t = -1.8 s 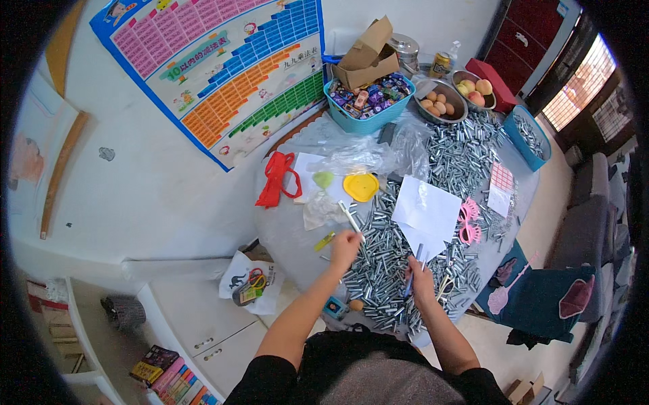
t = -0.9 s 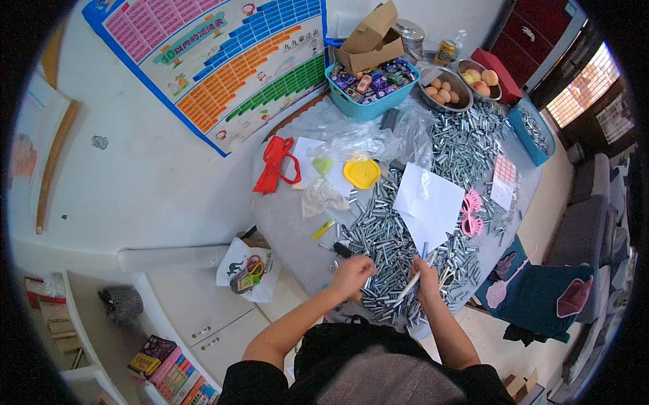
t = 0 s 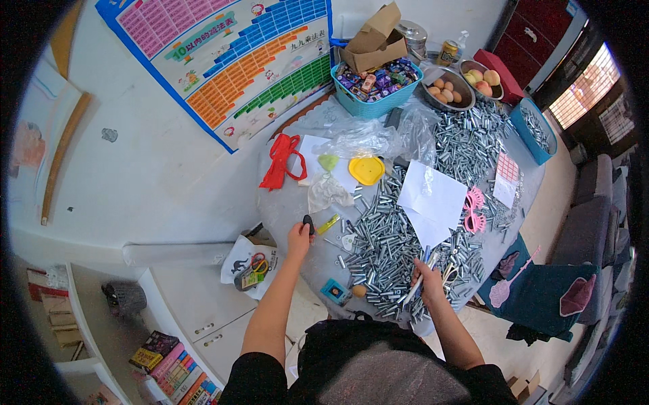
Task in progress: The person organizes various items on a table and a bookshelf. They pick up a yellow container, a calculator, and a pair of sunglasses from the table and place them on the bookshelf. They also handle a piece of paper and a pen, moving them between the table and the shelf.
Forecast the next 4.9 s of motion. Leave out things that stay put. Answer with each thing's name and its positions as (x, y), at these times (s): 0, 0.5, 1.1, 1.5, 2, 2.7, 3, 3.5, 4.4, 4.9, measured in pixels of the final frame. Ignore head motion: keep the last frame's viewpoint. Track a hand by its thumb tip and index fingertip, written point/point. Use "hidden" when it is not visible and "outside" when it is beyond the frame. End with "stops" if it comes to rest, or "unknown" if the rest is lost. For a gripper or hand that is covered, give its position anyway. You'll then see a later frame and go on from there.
bunch of pens: (423, 270) (419, 271) (410, 277) (390, 282) (357, 300) (295, 308) (271, 292) (281, 296) (320, 281) (396, 266)
white pen: (415, 287) (411, 289) (406, 296) hidden hidden hidden hidden hidden hidden hidden
small black object: (308, 225) (317, 256) (310, 281) (306, 297) (265, 341) (152, 347) (120, 326) hidden hidden hidden
small blue and white box: (336, 293) (336, 293) (337, 291) (312, 293) (266, 336) (145, 350) (115, 325) hidden hidden hidden
left hand: (307, 225)/(309, 226) (330, 264)/(321, 257) (329, 294)/(327, 277) (320, 300)/(312, 294) (276, 332)/(271, 323) (145, 345)/(145, 333) (117, 325)/(116, 323) (108, 307)/(112, 308) (191, 294)/(190, 287) (275, 279)/(277, 273)
right hand: (417, 260)/(417, 269) (412, 260)/(414, 270) (403, 269)/(405, 276) (379, 280)/(386, 286) (358, 306)/(363, 297) (290, 308)/(289, 309) (264, 292)/(265, 294) (275, 296)/(277, 297) (307, 277)/(304, 274) (379, 261)/(382, 267)

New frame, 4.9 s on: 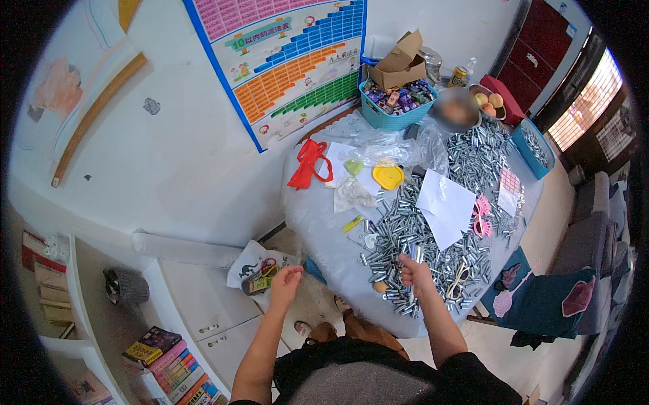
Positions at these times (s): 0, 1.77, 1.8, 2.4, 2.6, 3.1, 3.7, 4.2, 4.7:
bunch of pens: (417, 261) (334, 232) (328, 235) (228, 319) (233, 312) (263, 274) (338, 260) (360, 259) (397, 240)
yellow utility knife: (353, 224) (323, 235) (315, 239) (163, 397) outside hidden hidden hidden hidden
left hand: (298, 273)/(300, 268) (299, 274)/(298, 271) (295, 274)/(295, 272) (176, 399)/(160, 397) outside unknown
right hand: (402, 256)/(403, 263) (328, 245)/(334, 238) (322, 249)/(328, 241) (228, 335)/(226, 327) (230, 324)/(229, 319) (254, 283)/(255, 279) (323, 265)/(325, 263) (346, 264)/(349, 265) (384, 243)/(384, 243)

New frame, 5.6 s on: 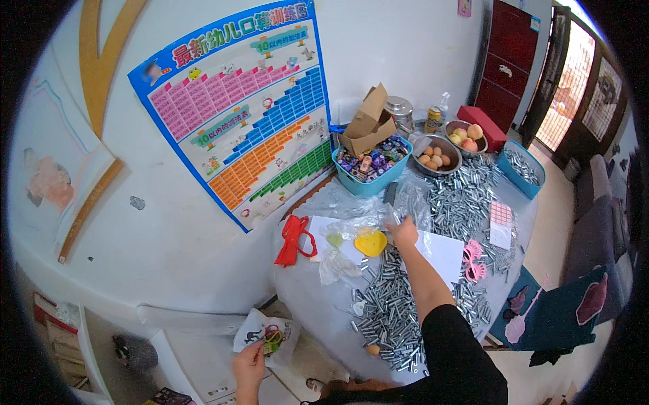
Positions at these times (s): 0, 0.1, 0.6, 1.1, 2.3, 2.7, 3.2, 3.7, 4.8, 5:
bunch of pens: (393, 216) (396, 219) (356, 297) (367, 222) (392, 265) (380, 266) (354, 277) (266, 349) (119, 330) (121, 330)
clear plastic bag: (411, 200) (412, 202) (337, 264) (301, 291) (332, 339) (315, 355) (299, 366) outside outside outside
clear plastic bag with label: (360, 213) (360, 213) (360, 213) (360, 213) (363, 291) (343, 295) (315, 307) (264, 366) (119, 352) (118, 352)
left hand: (261, 350)/(260, 345) (263, 349)/(263, 344) (309, 300)/(312, 298) (302, 305)/(300, 295) (336, 311)/(344, 307) (317, 322)/(318, 310) (293, 340)/(295, 332) (280, 379)/(261, 363) (154, 402)/(151, 399) (153, 403)/(149, 401)
right hand: (387, 226)/(407, 218) (393, 227)/(404, 224) (353, 306)/(347, 293) (365, 231)/(368, 210) (388, 277)/(370, 278) (379, 280)/(362, 282) (355, 293)/(344, 295) (264, 361)/(272, 357) (116, 335)/(122, 336) (123, 329)/(123, 322)

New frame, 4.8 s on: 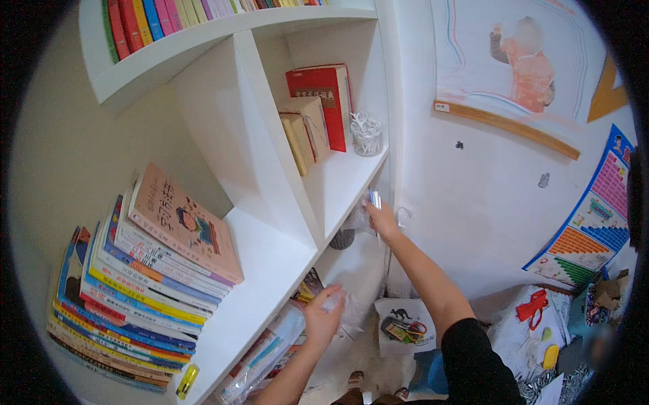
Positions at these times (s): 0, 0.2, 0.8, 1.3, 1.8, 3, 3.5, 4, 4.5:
bunch of pens: (374, 202) (370, 202) (359, 202) (374, 216) (440, 305) (439, 299) (468, 312) (458, 307) (473, 323)
clear plastic bag: (345, 312) (340, 307) (333, 306) (341, 305) (419, 305) (415, 298) (318, 226) hidden hidden
left hand: (344, 295)/(339, 287) (340, 294)/(335, 286) (332, 291)/(328, 284) (328, 284)/(328, 280) (400, 302)/(405, 294) (408, 301)/(405, 286) (306, 226)/(300, 218) (313, 220)/(310, 212) (317, 219)/(312, 218)
right hand: (366, 202)/(366, 208) (352, 198)/(356, 193) (352, 206)/(354, 196) (368, 222)/(370, 217) (419, 317)/(420, 314) (426, 306)/(428, 295) (454, 314)/(456, 307) (443, 309)/(446, 303) (460, 323)/(460, 321)

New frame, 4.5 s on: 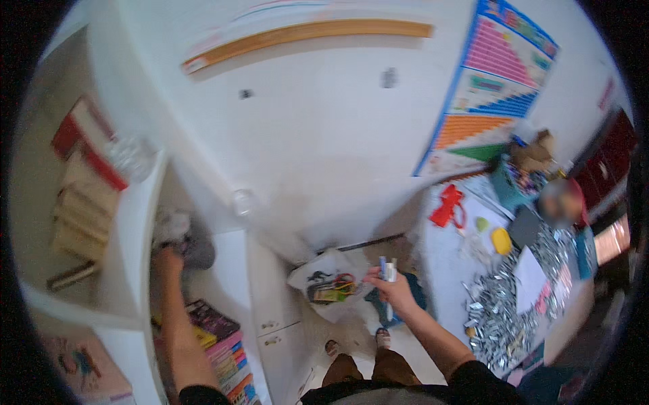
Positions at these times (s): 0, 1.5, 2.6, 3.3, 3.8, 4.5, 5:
bunch of pens: (387, 270) (477, 257) (465, 286) (464, 280) (459, 278) (445, 282) (450, 288)
crumpled white wrapper: (477, 248) (480, 254) (493, 310) (493, 300) (487, 299) (473, 305) (468, 322)
yellow plastic lid: (501, 241) (501, 241) (501, 241) (501, 241) (501, 241) (519, 246) (468, 314)
left hand: (174, 249)/(171, 250) (385, 297)/(392, 283) (474, 287)/(473, 282) (476, 280)/(476, 275) (468, 274)/(467, 277) (453, 278)/(451, 284) (458, 288)/(453, 294)
right hand: (372, 279)/(372, 274) (475, 262)/(480, 261) (474, 290)/(468, 286) (479, 291)/(490, 269) (491, 273)/(495, 256) (523, 250)/(524, 247) (477, 303)/(475, 296)

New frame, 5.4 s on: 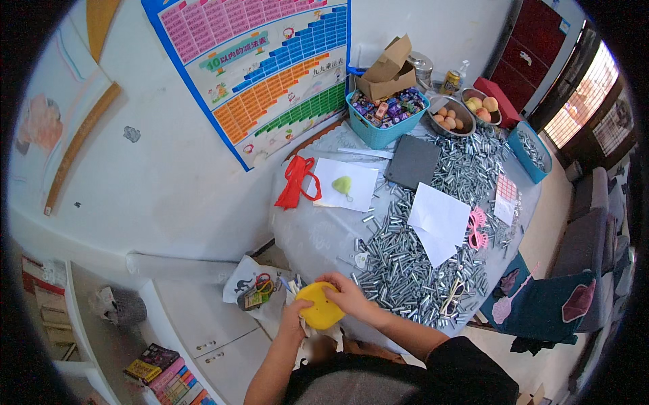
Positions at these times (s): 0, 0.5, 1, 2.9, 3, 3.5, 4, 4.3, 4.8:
bunch of pens: (295, 289) (260, 285) (257, 290) (175, 371) (177, 370) (181, 338) (200, 322) (205, 321) (227, 318)
crumpled white wrapper: (307, 332) (284, 324) hidden hidden hidden (213, 363) (233, 352) (238, 351) (263, 351)
yellow plastic lid: (319, 305) (288, 296) (287, 300) (190, 368) (192, 368) (209, 339) (231, 327) (236, 325) (262, 324)
small white correction tape: (361, 260) (361, 260) (363, 245) (68, 293) (68, 293) hidden hidden hidden hidden
left hand: (309, 302)/(313, 292) (276, 297)/(280, 282) (275, 302)/(278, 286) (188, 372)/(188, 362) (188, 373)/(188, 363) (198, 346)/(200, 331) (219, 331)/(222, 316) (225, 329)/(227, 313) (253, 329)/(252, 311)
right hand: (323, 288)/(318, 279) (381, 256)/(374, 248) (367, 247)/(369, 244) (83, 289)/(91, 293) (125, 297)/(134, 302) (393, 280)/(389, 281) (389, 303)/(390, 295) (405, 286)/(406, 278) (422, 237)/(433, 218)

